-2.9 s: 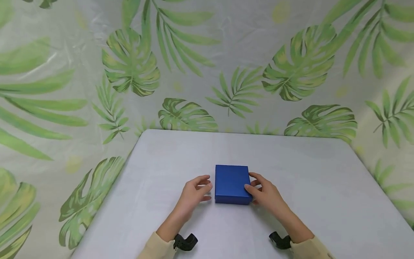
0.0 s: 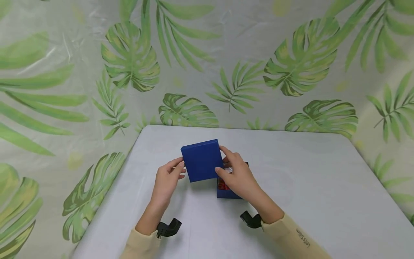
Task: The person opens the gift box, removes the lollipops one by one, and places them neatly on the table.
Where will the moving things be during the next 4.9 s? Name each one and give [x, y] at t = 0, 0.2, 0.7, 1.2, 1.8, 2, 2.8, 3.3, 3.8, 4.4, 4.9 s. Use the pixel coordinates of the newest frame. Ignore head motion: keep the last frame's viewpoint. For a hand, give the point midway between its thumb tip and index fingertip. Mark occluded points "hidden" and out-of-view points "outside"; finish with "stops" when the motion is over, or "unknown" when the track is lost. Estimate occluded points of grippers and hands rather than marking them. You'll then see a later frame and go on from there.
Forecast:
blue gift box lid: [202, 160] [196, 159] [183, 163] [178, 172] [177, 177] stops
left hand: [187, 160] [181, 159] [169, 163] [162, 174] [164, 171] [164, 171] [160, 164] [188, 162] [214, 169] [222, 176] [222, 177]
right hand: [220, 157] [213, 158] [200, 166] [194, 176] [191, 182] [190, 183] [192, 177] [207, 166] [223, 165] [226, 171] [226, 175]

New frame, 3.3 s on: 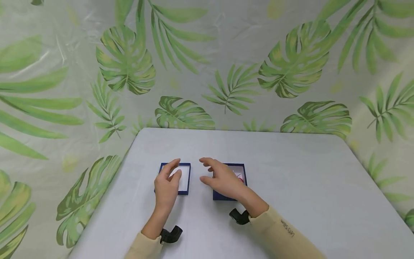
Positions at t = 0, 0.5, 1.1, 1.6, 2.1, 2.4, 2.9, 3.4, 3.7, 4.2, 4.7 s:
red lollipop: [220, 188] [220, 188] [220, 188] [220, 188] [220, 188] [220, 188] [220, 188] [220, 188] [222, 187] [226, 181] [232, 169]
left hand: [183, 164] [210, 170] [218, 177] stops
right hand: [203, 168] [219, 167] [222, 173] [222, 176] [223, 177] [225, 178] [227, 180] [227, 184] [229, 181] [232, 173] [241, 162]

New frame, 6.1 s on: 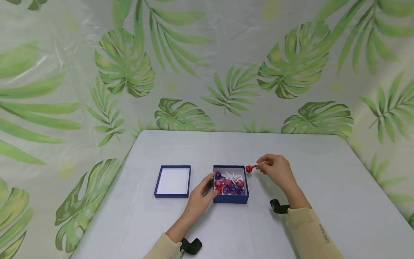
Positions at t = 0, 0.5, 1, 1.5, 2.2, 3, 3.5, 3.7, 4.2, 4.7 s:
red lollipop: [250, 168] [249, 172] [250, 174] [250, 176] [251, 178] [251, 176] [251, 176] [251, 176] [251, 176] hidden
right hand: [260, 163] [259, 166] [260, 172] [260, 174] [262, 177] [262, 176] [260, 161] [256, 161] [244, 164] [236, 170]

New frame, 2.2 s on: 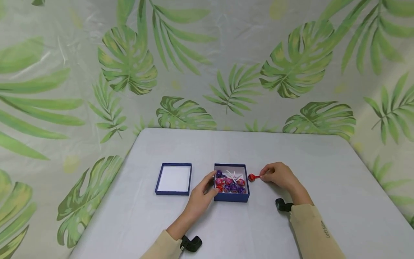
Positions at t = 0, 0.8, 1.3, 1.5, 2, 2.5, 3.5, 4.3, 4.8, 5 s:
right hand: [263, 176] [263, 176] [261, 161] [257, 160] [245, 163] [237, 169] [232, 175] [235, 178] [241, 183] [242, 183]

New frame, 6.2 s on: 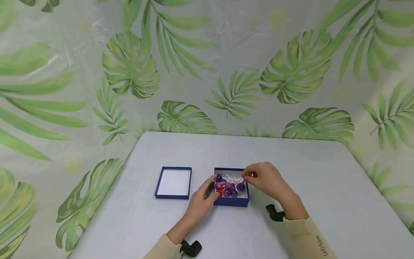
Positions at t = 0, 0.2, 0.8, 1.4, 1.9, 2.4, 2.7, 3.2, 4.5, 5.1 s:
purple lollipop: [241, 186] [241, 185] [243, 179] [252, 174] [255, 178] [255, 183] [253, 186] stops
right hand: [245, 177] [246, 177] [249, 171] [260, 166] [264, 170] [265, 175] [264, 178] [265, 184] stops

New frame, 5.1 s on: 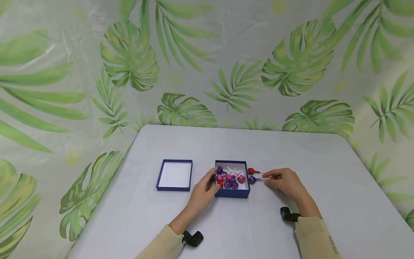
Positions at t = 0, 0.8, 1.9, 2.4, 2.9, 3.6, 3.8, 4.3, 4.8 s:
purple lollipop: [219, 170] [219, 170] [219, 170] [219, 170] [219, 171] [220, 172] [221, 170] [226, 167] [235, 165]
right hand: [266, 178] [263, 163] [237, 171] [237, 173] [236, 176] [233, 167] [235, 166] [241, 162] [251, 160]

